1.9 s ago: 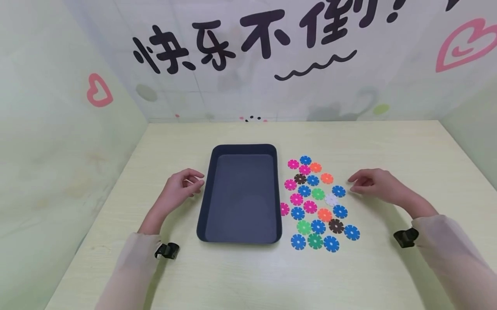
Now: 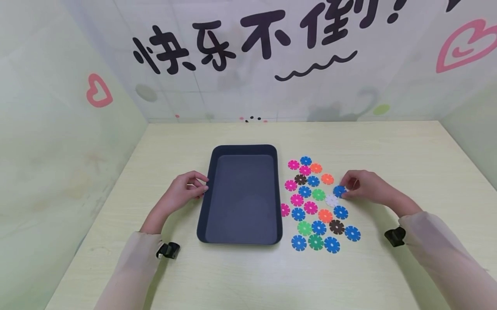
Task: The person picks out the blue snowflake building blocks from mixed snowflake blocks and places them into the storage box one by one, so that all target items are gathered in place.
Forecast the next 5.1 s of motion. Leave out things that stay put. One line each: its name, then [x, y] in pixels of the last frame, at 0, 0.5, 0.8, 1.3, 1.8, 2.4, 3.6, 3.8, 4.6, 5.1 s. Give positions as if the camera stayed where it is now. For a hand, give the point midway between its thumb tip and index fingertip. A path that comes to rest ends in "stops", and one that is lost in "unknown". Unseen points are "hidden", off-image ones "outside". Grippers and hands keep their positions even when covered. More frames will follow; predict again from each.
blue snowflake block: [339, 191] [340, 191] [341, 190] [340, 188] [337, 184] [318, 175] [268, 177] [261, 178] [233, 174] [222, 176]
right hand: [344, 193] [345, 193] [346, 191] [347, 188] [341, 180] [321, 171] [267, 173] [259, 173] [230, 170] [219, 171]

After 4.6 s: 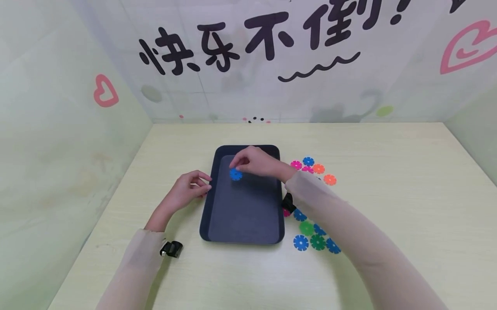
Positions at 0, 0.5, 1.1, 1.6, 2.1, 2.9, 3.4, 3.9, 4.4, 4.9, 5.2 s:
blue snowflake block: [236, 174] [225, 175] [222, 189] [223, 197] [220, 202] stops
right hand: [233, 169] [222, 171] [219, 183] [220, 191] [218, 197] [217, 199] [216, 198] [220, 188] [233, 182] [257, 180] [275, 182]

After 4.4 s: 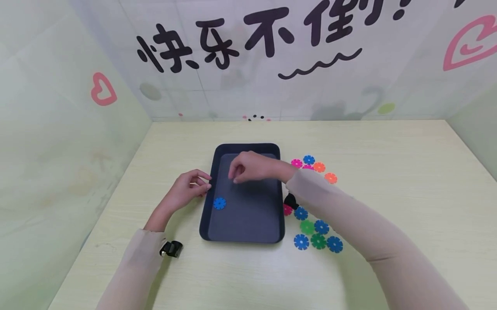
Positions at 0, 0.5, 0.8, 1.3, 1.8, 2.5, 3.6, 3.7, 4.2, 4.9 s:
right hand: [233, 181] [257, 180] [276, 181] [306, 185] [333, 193] [351, 208] [347, 214] [347, 214] [348, 214] [352, 209]

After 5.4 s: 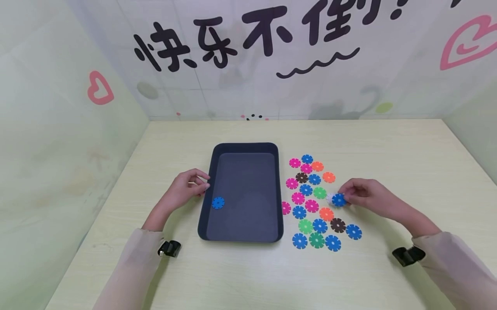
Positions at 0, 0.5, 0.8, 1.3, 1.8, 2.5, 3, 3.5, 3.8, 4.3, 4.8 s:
blue snowflake block: [339, 200] [319, 192] [301, 188] [275, 184] [253, 178] [231, 164] [218, 175] [216, 184] [218, 188] stops
right hand: [345, 198] [324, 191] [304, 187] [276, 181] [252, 174] [231, 160] [218, 169] [217, 179] [218, 182] stops

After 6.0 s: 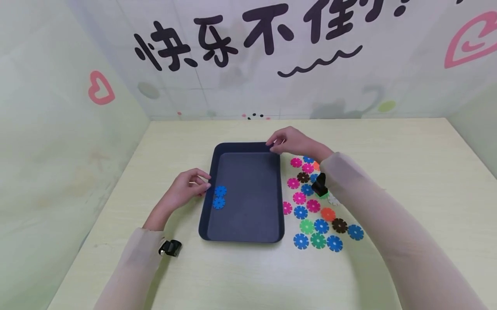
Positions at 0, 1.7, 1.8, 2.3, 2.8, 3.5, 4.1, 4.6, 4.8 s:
blue snowflake block: [308, 159] [308, 158] [308, 158] [308, 157] [310, 157] [311, 156] [311, 153] [295, 150] [286, 151]
right hand: [271, 147] [312, 158] [312, 158] [312, 158] [313, 157] [314, 153] [314, 148] [297, 145] [289, 146]

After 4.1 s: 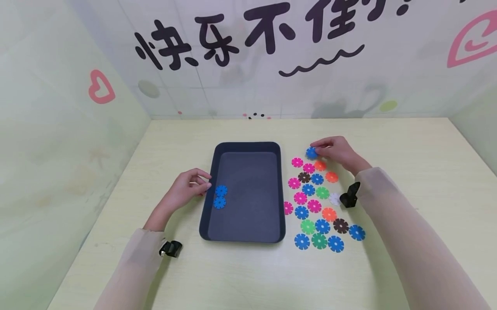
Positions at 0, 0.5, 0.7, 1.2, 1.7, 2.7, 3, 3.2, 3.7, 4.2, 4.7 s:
blue snowflake block: [312, 152] [296, 150] [288, 150] [264, 155] [243, 156] [226, 160] [225, 164] [225, 169] [223, 174] [222, 178] [222, 179]
right hand: [315, 148] [298, 145] [290, 146] [264, 149] [242, 150] [226, 154] [225, 158] [224, 163] [221, 170] stops

